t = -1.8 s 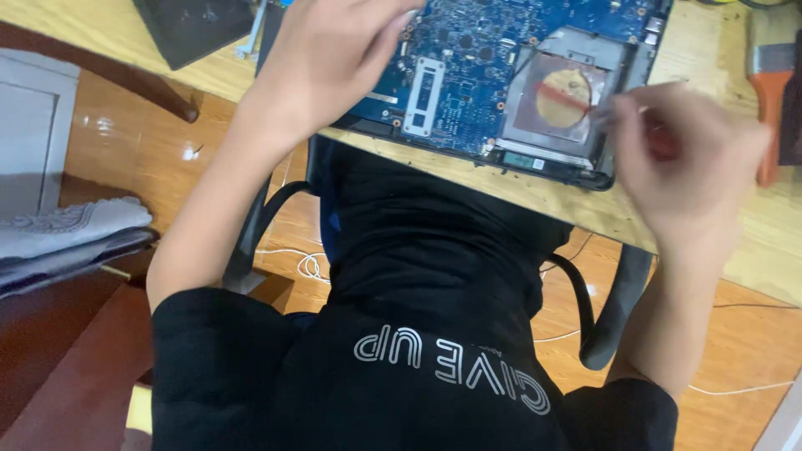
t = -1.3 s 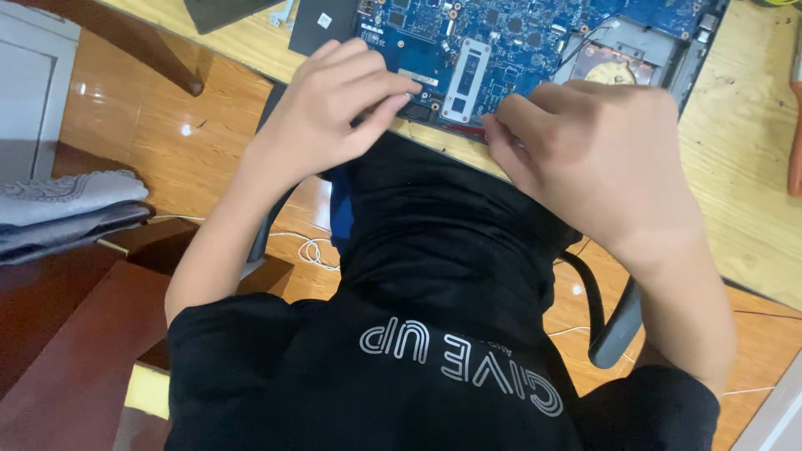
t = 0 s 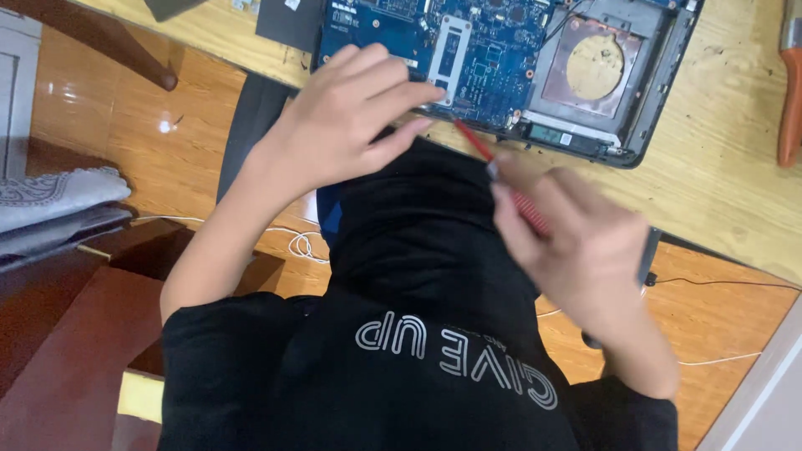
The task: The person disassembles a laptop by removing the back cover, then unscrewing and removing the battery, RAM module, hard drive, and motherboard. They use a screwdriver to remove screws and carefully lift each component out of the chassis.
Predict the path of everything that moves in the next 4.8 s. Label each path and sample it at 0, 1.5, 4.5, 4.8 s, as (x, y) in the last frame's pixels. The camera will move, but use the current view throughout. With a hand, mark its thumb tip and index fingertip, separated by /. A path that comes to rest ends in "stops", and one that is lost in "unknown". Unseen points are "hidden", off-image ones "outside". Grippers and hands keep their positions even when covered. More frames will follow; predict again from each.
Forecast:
blue laptop motherboard: (482, 38) (489, 12) hidden outside
red-handled screwdriver: (508, 188) (471, 162) outside outside
left hand: (422, 123)/(426, 98) (412, 100)/(448, 60) unknown
right hand: (492, 195)/(496, 167) (467, 179)/(480, 146) outside outside

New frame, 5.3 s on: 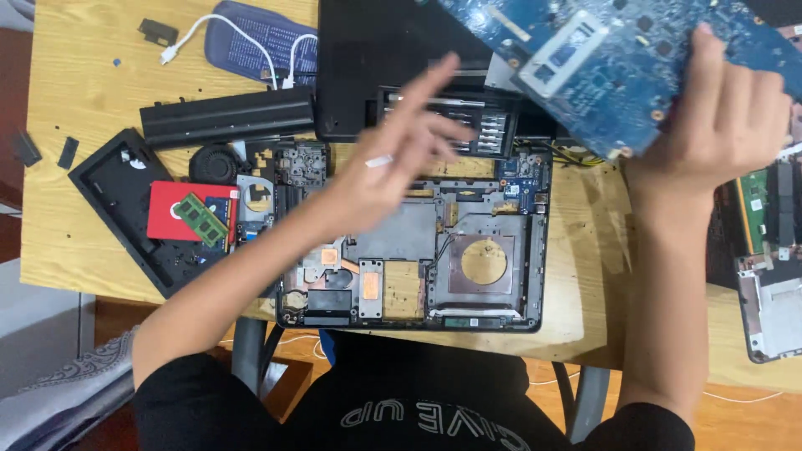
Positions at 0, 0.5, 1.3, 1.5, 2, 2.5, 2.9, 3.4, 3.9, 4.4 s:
blue laptop motherboard: (608, 50) (550, 54) (538, 106) hidden hidden hidden hidden hidden hidden hidden
red-handled screwdriver: (587, 151) (574, 157) (537, 171) (541, 223) (465, 233) (476, 225) (483, 220) (520, 318) (593, 400) (593, 370)
small silver hex key: (378, 162) (429, 159) (422, 196) (393, 255) (354, 350) (394, 355) (438, 354) (458, 352) (524, 343) (530, 333)
left hand: (430, 130)/(444, 62) (463, 140)/(483, 99) (412, 204)/(416, 186) (389, 266)/(391, 253) (348, 345)/(344, 341) (384, 344)/(373, 347) (428, 349)/(416, 346) (454, 358)/(448, 348) (515, 344)/(522, 334) (514, 343)/(519, 331)
right hand: (635, 80)/(707, 28) (610, 122)/(600, 75) (549, 201)/(582, 180) (545, 230)/(568, 220) (533, 233)/(527, 218) unknown

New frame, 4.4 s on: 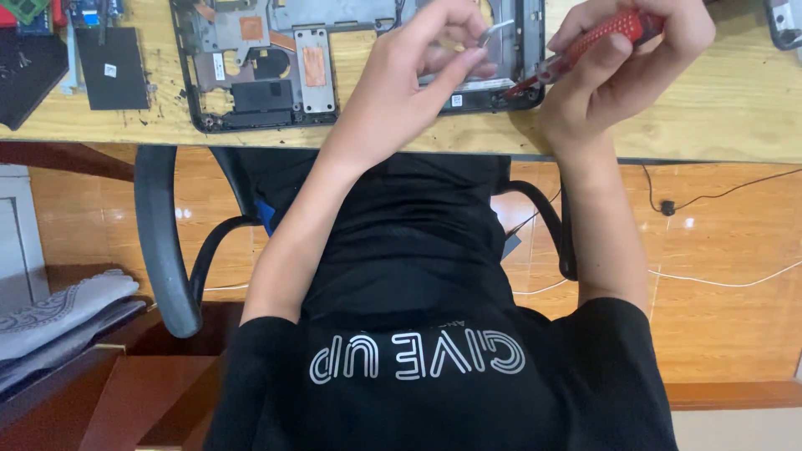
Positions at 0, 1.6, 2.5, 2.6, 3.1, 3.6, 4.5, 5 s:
red-handled screwdriver: (576, 53) (534, 15) (526, 16) stops
small silver hex key: (494, 30) (515, 79) (511, 80) (512, 79) (473, 92) (474, 93) (502, 90) (490, 95)
left hand: (478, 57)/(480, 33) (498, 95)/(504, 65) (497, 101)/(504, 71) (498, 99)/(506, 69) (496, 103)/(491, 82) (492, 104)/(488, 85) (498, 110)/(495, 91) (513, 111)/(480, 90)
right hand: (613, 46)/outside (539, 3)/(553, 0) (535, 77)/(536, 67) (530, 74)/(531, 64) (509, 93)/(497, 63) (529, 87)/(523, 87) (525, 109)/(522, 85) (522, 124)/(543, 80)

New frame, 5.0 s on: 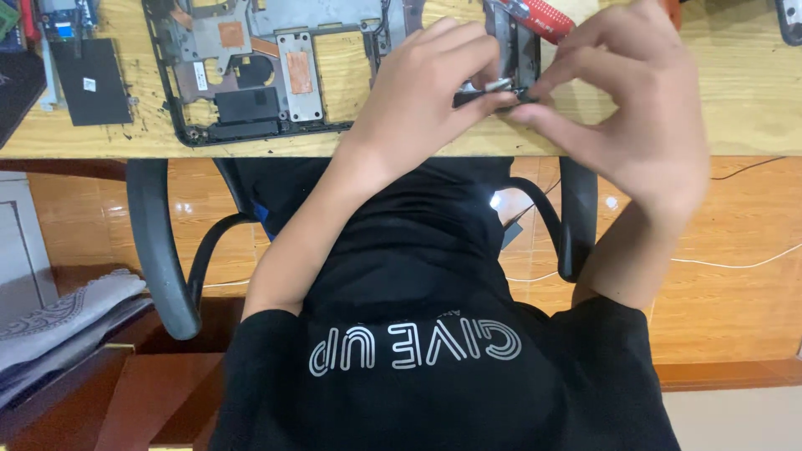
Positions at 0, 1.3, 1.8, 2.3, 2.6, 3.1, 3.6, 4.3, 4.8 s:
small silver hex key: (489, 86) (521, 85) (534, 83) (547, 85) (580, 75) (595, 69) (591, 70) (465, 44) (358, 66)
left hand: (513, 102)/(479, 82) (508, 102)/(489, 81) (461, 92)/(484, 75) (470, 98)/(482, 89) (475, 109)/(489, 91) (477, 96)/(494, 76) (476, 112)/(483, 87) (343, 88)/(346, 56) (52, 122)/(39, 120)
right hand: (522, 116)/(544, 70) (507, 82)/(517, 54) (509, 81)/(515, 66) (514, 81)/(511, 67) (549, 68)/(550, 52) (563, 64)/(564, 43) (561, 58)/(562, 45) (420, 31)/(413, 16) (63, 60)/(57, 54)

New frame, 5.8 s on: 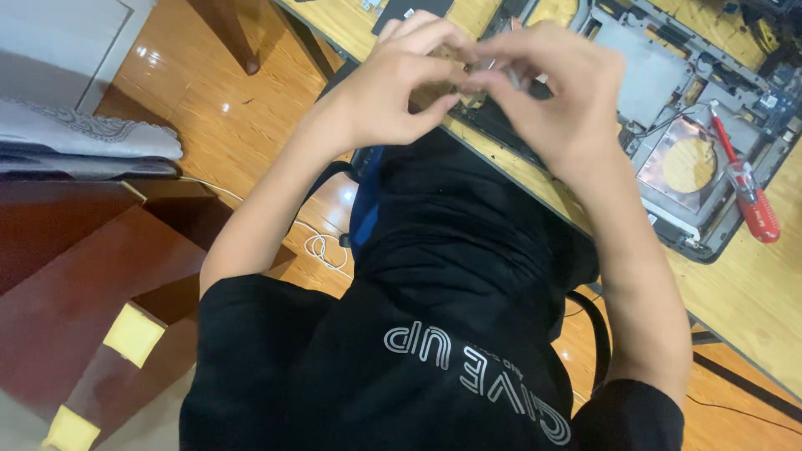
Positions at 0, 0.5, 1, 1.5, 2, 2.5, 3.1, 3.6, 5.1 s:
small silver hex key: (511, 75) (588, 125) (578, 155) (577, 157) (538, 140) (545, 137) (553, 134) (551, 137) (536, 130)
left hand: (448, 104)/(459, 95) (477, 154)/(487, 121) (496, 158)/(501, 130) (498, 146)/(490, 133) (508, 151)/(520, 129) (525, 158)/(530, 134) (536, 154)/(529, 137) (535, 156)/(523, 140) (541, 154)/(526, 122)
right hand: (489, 67)/(493, 36) (557, 116)/(560, 109) (547, 138)/(555, 131) (545, 140)/(552, 131) (543, 144)/(554, 138) (537, 140)/(539, 110) (544, 137)/(574, 125) (539, 145)/(569, 139) (522, 157)/(548, 127)

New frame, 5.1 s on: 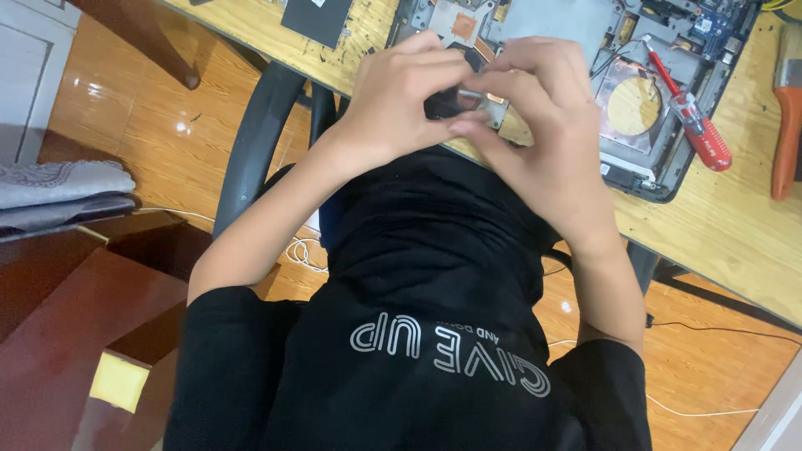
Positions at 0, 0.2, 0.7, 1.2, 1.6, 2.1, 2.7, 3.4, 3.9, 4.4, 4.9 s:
small silver hex key: (470, 95) (476, 95) (490, 96) (474, 105) (473, 107) (483, 102) (474, 104) (480, 97) (485, 91) (456, 18) (448, 22)
left hand: (483, 120)/(461, 88) (480, 117)/(459, 97) (483, 116)/(466, 101) (479, 118)/(461, 105) (488, 120)/(471, 97) (481, 113)/(457, 98) (478, 113)/(456, 101) (476, 115)/(477, 99) (483, 107)/(472, 92) (464, 74)/(461, 56) (458, 72)/(452, 57)
right hand: (459, 126)/(477, 90) (459, 140)/(476, 105) (488, 123)/(504, 110) (499, 119)/(509, 100) (490, 124)/(486, 101) (486, 123)/(500, 91) (499, 119)/(503, 102) (490, 124)/(485, 104) (507, 107)/(516, 61) (490, 114)/(491, 94) (493, 126)/(492, 115)

